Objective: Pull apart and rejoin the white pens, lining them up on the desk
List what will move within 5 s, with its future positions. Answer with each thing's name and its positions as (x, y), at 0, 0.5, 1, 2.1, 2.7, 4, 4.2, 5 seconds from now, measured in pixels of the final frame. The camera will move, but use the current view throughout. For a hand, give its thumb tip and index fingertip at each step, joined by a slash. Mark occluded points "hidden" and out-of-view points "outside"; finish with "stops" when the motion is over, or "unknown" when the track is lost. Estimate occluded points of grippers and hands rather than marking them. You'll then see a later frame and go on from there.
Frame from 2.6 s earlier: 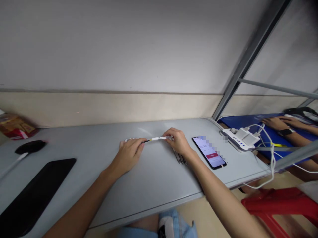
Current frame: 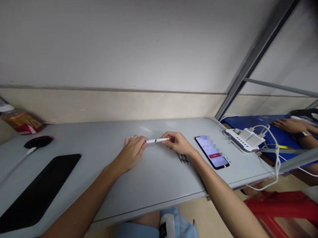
white pen: (156, 140) (156, 141) (153, 141) (178, 137) (171, 143) (174, 149) stops
white pen: hidden hidden hidden (135, 144) (135, 144) (137, 144) (139, 147) (157, 139)
left hand: (147, 144)/(148, 147) (147, 145)/(148, 147) (140, 144)/(144, 149) (138, 141)/(137, 140) (139, 142)/(139, 141) (138, 145)/(135, 146) (141, 147)/(136, 150) (147, 143)/(148, 144)
right hand: (162, 142)/(163, 143) (162, 142)/(162, 142) (160, 141)/(162, 148) (177, 124)/(174, 119) (168, 132)/(166, 131) (176, 133)/(172, 131) (174, 134)/(172, 131) (164, 135)/(165, 146)

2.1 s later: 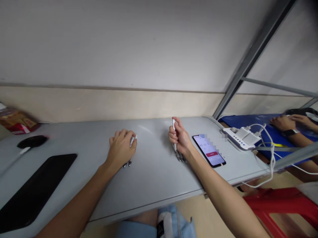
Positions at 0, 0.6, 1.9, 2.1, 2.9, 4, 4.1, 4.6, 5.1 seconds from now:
white pen: (174, 136) (168, 142) (171, 148) stops
white pen: (132, 142) (132, 142) (134, 143) (137, 146) (154, 138) (152, 139) (153, 139) stops
left hand: (136, 140)/(135, 139) (136, 141)/(137, 140) (135, 144)/(132, 145) (138, 146)/(134, 149) (144, 142)/(145, 143) (142, 141)/(143, 147) (142, 141)/(143, 147) (143, 142)/(143, 146) (146, 144)/(147, 143)
right hand: (174, 123)/(172, 118) (165, 131)/(164, 130) (173, 132)/(170, 130) (172, 133)/(170, 130) (161, 134)/(162, 145) (160, 139)/(159, 135) (161, 139)/(160, 136) (161, 140)/(160, 137) (161, 140)/(159, 141)

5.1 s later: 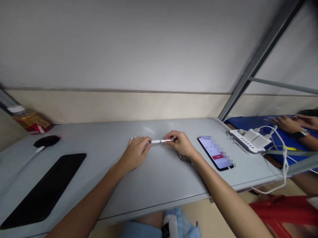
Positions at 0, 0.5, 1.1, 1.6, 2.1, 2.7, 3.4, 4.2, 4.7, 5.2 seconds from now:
white pen: (160, 141) (163, 136) (159, 141) (159, 141) (158, 140) (159, 141) (159, 140) (181, 139) (180, 139) (168, 147)
left hand: (151, 145)/(152, 144) (148, 142)/(152, 139) (150, 144)/(150, 146) (151, 144)/(152, 145) (150, 143)/(152, 145) (151, 144)/(152, 146) (147, 143)/(149, 146) (135, 141)/(134, 138) (139, 144)/(138, 140) (141, 145)/(138, 141)
right hand: (166, 142)/(165, 142) (174, 137)/(170, 135) (165, 143)/(163, 139) (166, 138)/(163, 139) (166, 139)/(166, 143) (166, 139)/(166, 145) (163, 140)/(164, 146) (180, 125)/(180, 120) (178, 125)/(177, 124) (166, 137)/(163, 132)

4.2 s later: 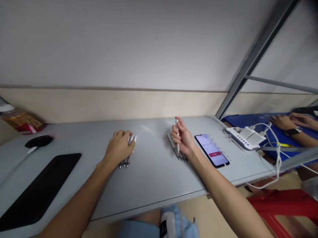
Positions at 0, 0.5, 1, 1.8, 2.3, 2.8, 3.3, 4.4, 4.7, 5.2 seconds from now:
white pen: (177, 137) (176, 138) (165, 145) (167, 142) stops
white pen: (133, 143) (133, 143) (134, 145) (136, 146) (136, 147) (138, 147) (155, 140) stops
left hand: (132, 140)/(131, 137) (136, 143)/(135, 139) (138, 144)/(135, 140) (140, 144)/(135, 141) (141, 146)/(137, 144) (141, 146)/(135, 151) (150, 143)/(150, 144) (146, 143)/(147, 143) stops
right hand: (177, 123)/(177, 118) (175, 124)/(174, 122) (163, 136)/(160, 131) (165, 144)/(166, 138) (167, 143)/(167, 138) (165, 137)/(165, 133) (160, 139)/(162, 144) (162, 138)/(161, 138) (163, 138)/(162, 138) (163, 139)/(162, 141)

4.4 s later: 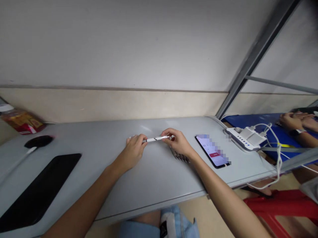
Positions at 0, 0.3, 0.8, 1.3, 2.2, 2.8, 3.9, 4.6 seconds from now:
right hand: (163, 138)/(162, 138) (163, 139)/(163, 139) (163, 140)/(163, 142) (165, 141)/(161, 140) (172, 135)/(167, 134) (163, 140)/(158, 138) (164, 139)/(165, 145) (163, 141)/(163, 140)

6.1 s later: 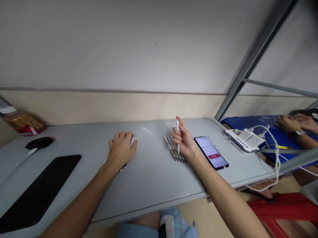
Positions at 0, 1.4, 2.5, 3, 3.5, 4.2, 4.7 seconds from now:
white pen: (178, 138) (162, 142) (168, 152) stops
white pen: (132, 141) (132, 141) (131, 143) (150, 143) (154, 141) stops
left hand: (136, 140)/(134, 139) (134, 145)/(133, 142) (133, 145)/(129, 146) (149, 146)/(147, 151) (146, 143)/(148, 145) (141, 143)/(144, 148) (145, 141)/(145, 147)
right hand: (178, 124)/(177, 119) (164, 145)/(162, 138) (164, 143)/(164, 137) (159, 145)/(156, 136) (162, 137)/(162, 148) (161, 139)/(160, 142) (162, 141)/(162, 137)

